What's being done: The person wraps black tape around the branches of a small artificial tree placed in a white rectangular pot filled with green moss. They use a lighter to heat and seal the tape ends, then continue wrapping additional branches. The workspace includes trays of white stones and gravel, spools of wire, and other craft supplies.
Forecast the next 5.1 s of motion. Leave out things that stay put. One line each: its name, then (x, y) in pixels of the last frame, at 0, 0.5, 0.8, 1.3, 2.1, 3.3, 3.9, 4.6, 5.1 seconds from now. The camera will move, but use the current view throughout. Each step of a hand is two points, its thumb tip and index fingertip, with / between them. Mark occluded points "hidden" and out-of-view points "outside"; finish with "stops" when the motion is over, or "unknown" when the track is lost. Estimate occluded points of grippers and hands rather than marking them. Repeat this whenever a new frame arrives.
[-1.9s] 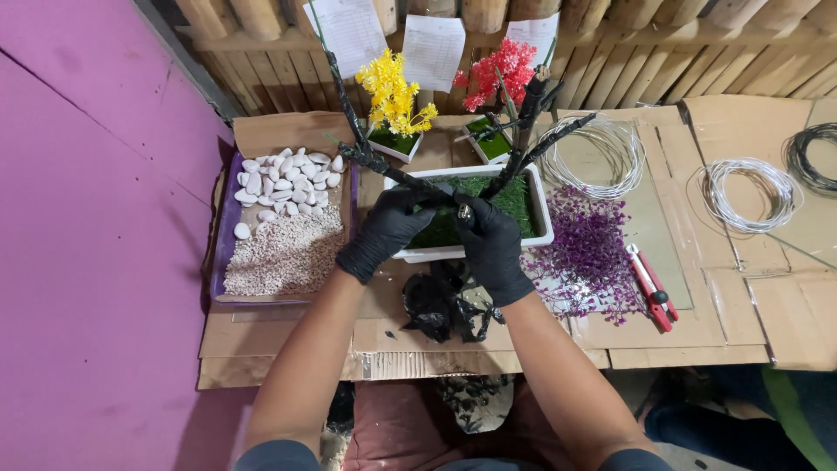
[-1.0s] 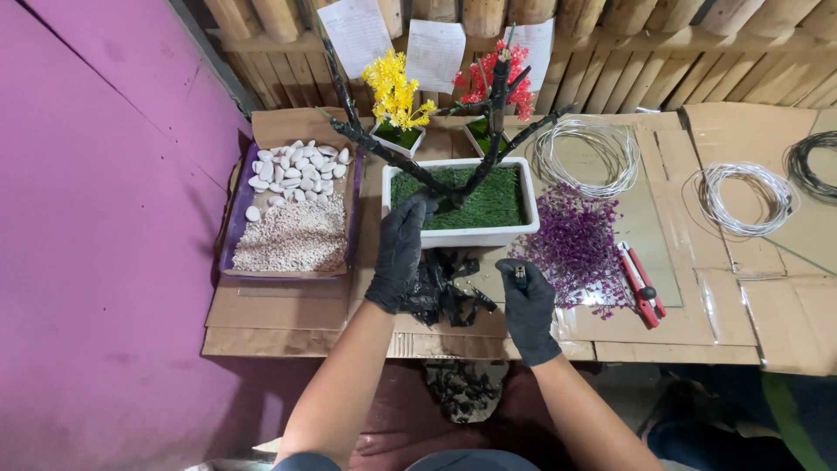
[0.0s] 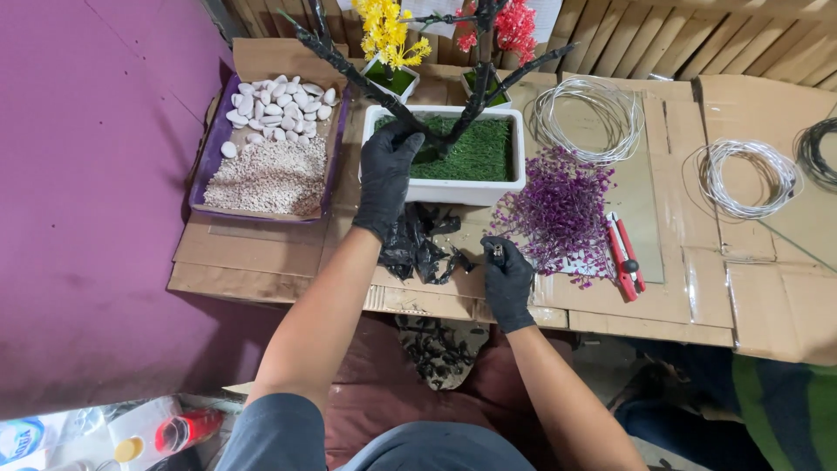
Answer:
blue lighter: (497, 253) (496, 252) (496, 252) (494, 254) (492, 251) (497, 248) (496, 246) (499, 244) (491, 231)
left hand: (429, 129)/(422, 121) (433, 125)/(427, 112) (435, 130)/(429, 116) (435, 132)/(431, 120) (418, 121)/(408, 115) (398, 90)/(397, 86) (426, 124)/(415, 99) (385, 140)/(392, 127) (410, 244)/(409, 209)
right hand: (490, 253)/(486, 244) (489, 253)/(486, 243) (488, 254)/(485, 242) (488, 255)/(484, 244) (485, 251)/(488, 235) (490, 250)/(487, 234) (491, 250)/(486, 234) (488, 247)/(497, 226) (486, 242)/(498, 216)

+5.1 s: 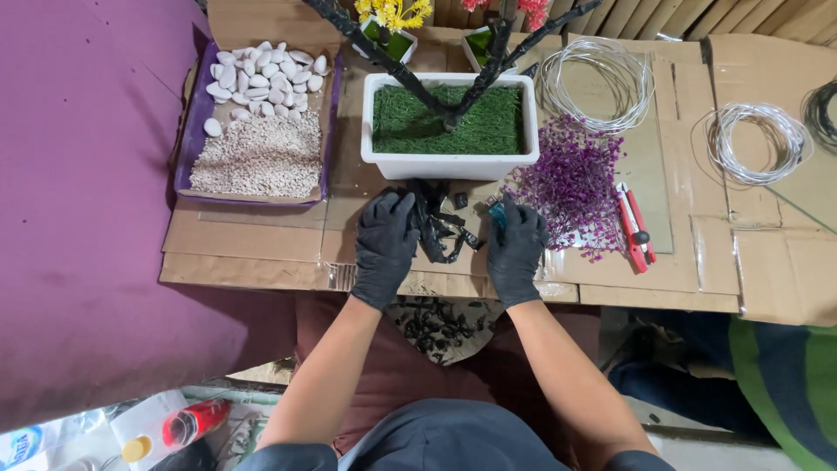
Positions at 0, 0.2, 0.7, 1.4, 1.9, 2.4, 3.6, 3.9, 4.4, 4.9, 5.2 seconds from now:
black plastic tape strip: hidden hidden (449, 224) (481, 202) (516, 179) (542, 176) (464, 182) (475, 170) (480, 192) (453, 183) (434, 166)
left hand: (414, 230)/(412, 193) (406, 205)/(400, 178) (338, 237)/(360, 191) (483, 208)/(485, 193) (431, 198)/(439, 189) (382, 176)/(387, 196) (406, 162)/(421, 167) (412, 174)/(415, 160) (415, 164)/(422, 144) (428, 172)/(436, 151) (402, 161)/(408, 148)
right hand: (493, 224)/(505, 196) (495, 223)/(503, 200) (467, 226)/(478, 208) (495, 201)/(497, 187) (619, 180)/(620, 170) (711, 189)/(712, 186) (530, 187)/(518, 180) (555, 176)/(545, 167) (551, 174)/(589, 134) (462, 166)/(457, 161) (456, 168)/(450, 152)

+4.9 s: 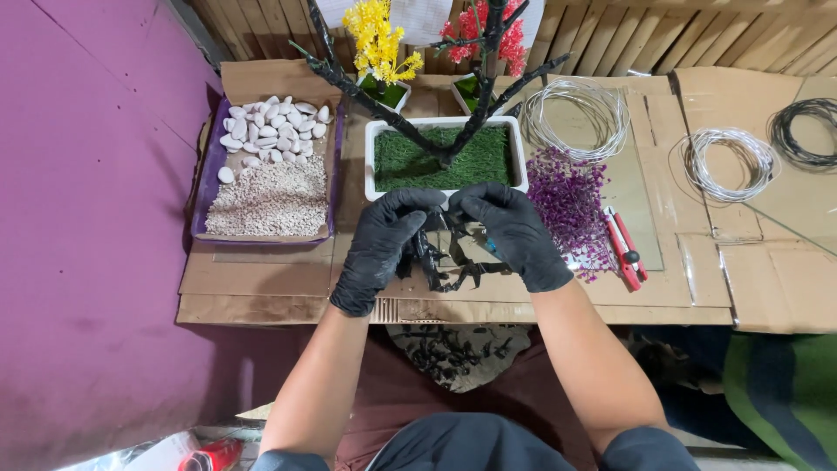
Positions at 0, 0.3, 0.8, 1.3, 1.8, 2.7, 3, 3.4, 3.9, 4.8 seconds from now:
black plastic tape strip: (451, 216) (434, 201) (468, 193) (539, 169) (433, 199) (470, 205) (468, 225) (472, 223) (482, 248) (485, 266)
left hand: (429, 208)/(435, 189) (404, 199)/(410, 187) (412, 209)/(407, 202) (420, 252)/(424, 250) (395, 222)/(392, 226) (457, 205)/(457, 208) (461, 217)/(466, 219) (494, 254)/(470, 216) (476, 247)/(477, 239) (457, 253)/(464, 248)
right hand: (459, 201)/(454, 197) (454, 203)/(447, 189) (491, 182)/(493, 168) (564, 145)/(570, 132) (455, 210)/(454, 199) (460, 224)/(466, 199) (469, 224)/(469, 204) (470, 228)/(475, 219) (491, 236)/(488, 225) (522, 263)/(519, 260)

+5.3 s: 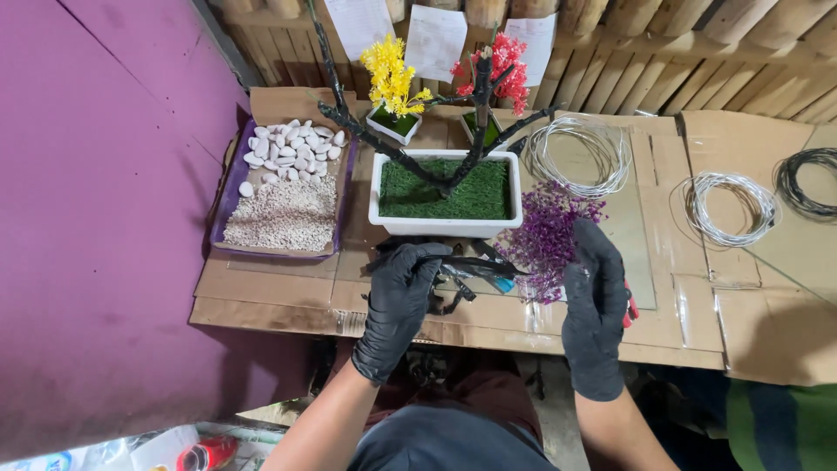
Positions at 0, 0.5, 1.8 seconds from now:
black plastic tape strip: (473, 266) (475, 214) (458, 178)
left hand: (440, 252)/(448, 244) (470, 197)/(475, 191) (446, 162)/(451, 145)
right hand: (573, 266)/(588, 226) (482, 232)/(482, 224) (483, 204)/(485, 186)

